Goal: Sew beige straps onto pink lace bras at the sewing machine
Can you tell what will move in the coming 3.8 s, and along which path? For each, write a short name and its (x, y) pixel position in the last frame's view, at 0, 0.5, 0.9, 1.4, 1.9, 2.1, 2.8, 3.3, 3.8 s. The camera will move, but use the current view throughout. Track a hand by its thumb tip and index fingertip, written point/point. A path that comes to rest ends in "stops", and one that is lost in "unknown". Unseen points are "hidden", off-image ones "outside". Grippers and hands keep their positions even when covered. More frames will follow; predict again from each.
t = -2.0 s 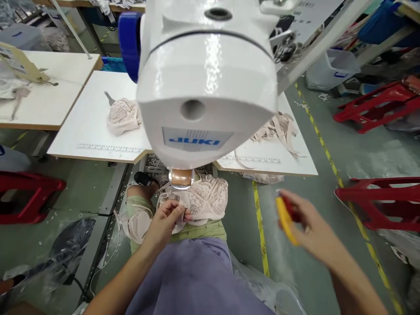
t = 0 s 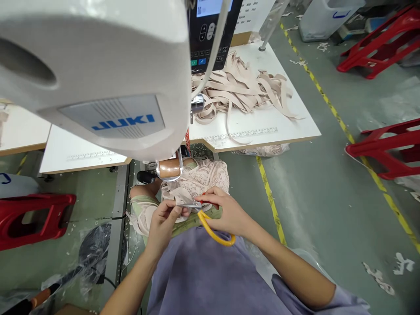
scissors with red and yellow handles: (206, 214) (272, 127) (269, 123) stops
pink lace bra: (180, 201) (176, 201) (155, 216) (133, 213) (152, 205) (164, 204) (164, 200) (168, 201) (162, 201)
black thread snips on a red cord: hidden hidden hidden hidden (242, 183) (189, 207) (171, 208) (186, 202) (175, 206)
left hand: (180, 206)/(180, 208) (166, 203)/(171, 212) (139, 233)/(135, 237) (119, 208)/(125, 203) (143, 199)/(144, 196) (154, 201)/(152, 199) (159, 205)/(156, 202) (162, 208)/(159, 206) (166, 211)/(165, 205)
right hand: (204, 216)/(195, 199) (268, 135)/(272, 123) (198, 160)/(197, 165) unknown

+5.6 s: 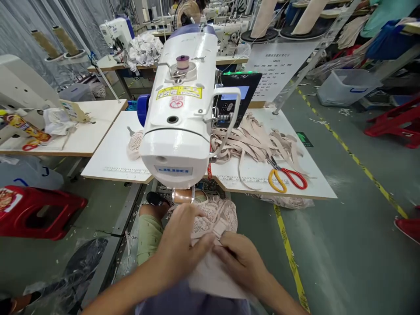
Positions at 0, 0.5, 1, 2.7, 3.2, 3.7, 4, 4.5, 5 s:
pink lace bra: (210, 258) (205, 238) (204, 240) (199, 231) (198, 231) (199, 223) (202, 223) (199, 224) (196, 234)
left hand: (211, 234)/(212, 221) (193, 229)/(187, 239) (193, 226)/(189, 239) (181, 202)/(180, 209) (173, 202)/(170, 213) (180, 200)/(181, 200) (185, 201)/(187, 198) (176, 201)/(180, 197) (178, 213)/(180, 207)
right hand: (217, 243)/(224, 259) (235, 125)/(249, 114) (233, 100)/(246, 94) (192, 177)/(202, 184) unknown

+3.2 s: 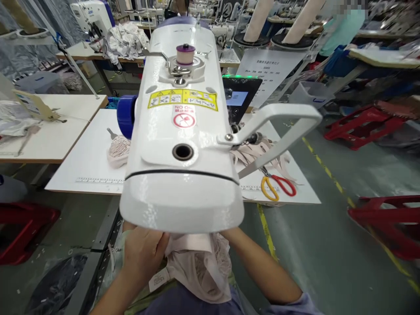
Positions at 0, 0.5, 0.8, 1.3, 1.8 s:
pink lace bra: (197, 264) (198, 256) (201, 255) (198, 257) (195, 270)
left hand: (165, 228)/(161, 241) (174, 227)/(175, 224) (180, 227)/(182, 223) (168, 227)/(173, 221) (171, 243)/(173, 234)

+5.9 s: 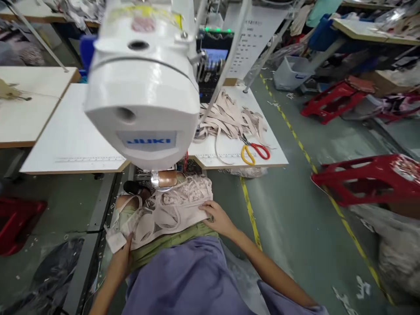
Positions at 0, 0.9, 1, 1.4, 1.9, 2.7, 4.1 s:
scissors with red and yellow handles: (251, 150) (251, 150) (251, 150) (251, 150) (251, 150) (249, 154) (192, 226)
pink lace bra: (164, 219) (178, 223) (175, 222) (168, 215) (170, 211) stops
left hand: (126, 252)/(132, 235) (187, 210)/(187, 215) (182, 211)/(181, 220) (165, 204)/(169, 207) (163, 205)/(168, 210) (165, 207)/(165, 213) (168, 213)/(170, 214)
right hand: (205, 216)/(200, 210) (188, 212)/(186, 215) (185, 211)/(184, 214) (174, 212)/(175, 205) (201, 188)/(200, 195) (251, 157)/(260, 152) (195, 237)/(185, 210)

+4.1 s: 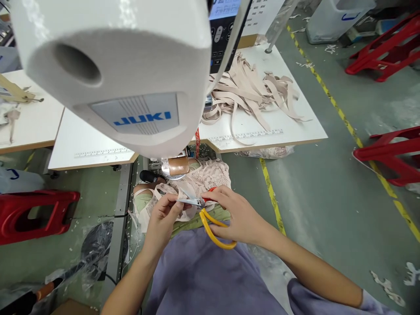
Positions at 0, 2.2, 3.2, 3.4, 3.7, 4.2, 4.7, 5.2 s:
scissors with red and yellow handles: (207, 214) (259, 153) (268, 118) stops
pink lace bra: (180, 199) (175, 206) (166, 208) (171, 205) (177, 201) stops
black thread snips on a red cord: hidden hidden hidden (292, 187) (283, 176) (181, 203) (180, 202) (181, 199)
left hand: (181, 202)/(184, 202) (166, 201)/(170, 215) (154, 198)/(153, 198) (157, 197)/(158, 192) (164, 197)/(163, 194) (171, 201)/(169, 194) stops
right hand: (212, 225)/(199, 197) (254, 157)/(257, 145) unknown

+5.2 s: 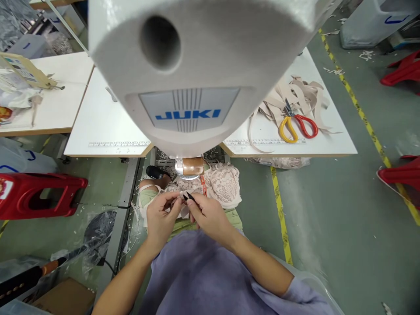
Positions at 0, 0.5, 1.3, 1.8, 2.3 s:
pink lace bra: (184, 201) (185, 203) (185, 205) (185, 204) (240, 264)
black thread snips on a red cord: (190, 199) (212, 196) (217, 184) (289, 168) hidden
left hand: (180, 198)/(181, 194) (179, 196)/(177, 194) (178, 195)/(177, 194) (172, 195)/(171, 196) (259, 245)/(273, 235)
right hand: (188, 200)/(188, 211) (200, 196)/(202, 199) (205, 190)/(210, 193) (279, 169)/(278, 168) (265, 265)/(244, 250)

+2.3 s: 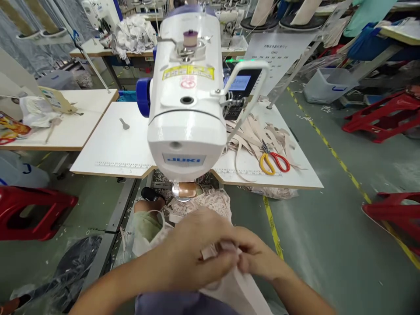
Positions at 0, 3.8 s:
pink lace bra: (222, 271) (192, 220)
left hand: (234, 253)/(243, 244) (178, 195)/(184, 202)
right hand: (238, 268)/(228, 267) (202, 184)/(197, 183)

